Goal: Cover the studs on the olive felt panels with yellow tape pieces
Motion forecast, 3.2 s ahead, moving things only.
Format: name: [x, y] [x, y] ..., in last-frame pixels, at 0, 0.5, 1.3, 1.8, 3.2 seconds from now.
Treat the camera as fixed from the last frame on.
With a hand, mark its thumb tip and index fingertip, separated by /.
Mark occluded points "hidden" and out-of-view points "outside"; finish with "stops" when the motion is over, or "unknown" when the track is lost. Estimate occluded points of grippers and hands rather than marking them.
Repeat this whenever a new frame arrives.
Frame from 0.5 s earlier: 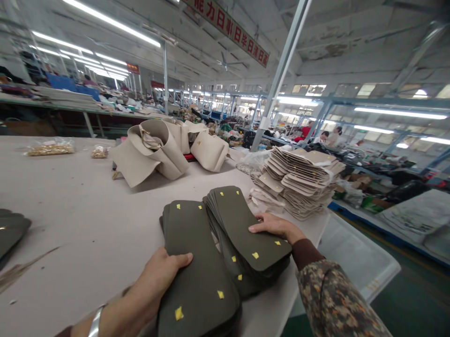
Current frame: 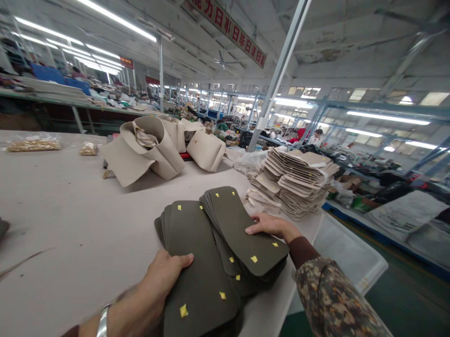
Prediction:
stack of yellow-taped olive felt panels: [197, 267] [203, 254] [228, 239] hidden [240, 227]
stack of yellow-taped olive felt panels: [243, 230] [243, 226] [256, 213] [260, 206] [261, 207]
left hand: [195, 256]/[190, 251] [197, 250]/[188, 246] [222, 231]/[212, 228] unknown
right hand: [247, 233]/[244, 228] [249, 231]/[244, 225] [261, 216]/[257, 214] [264, 209]/[261, 203] [261, 218]/[255, 197]

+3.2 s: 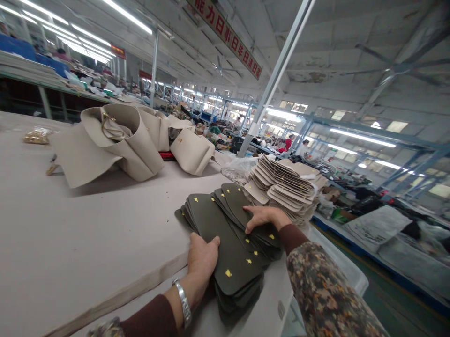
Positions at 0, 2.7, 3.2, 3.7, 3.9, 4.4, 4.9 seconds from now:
right hand: [247, 234]/[242, 207] outside unknown

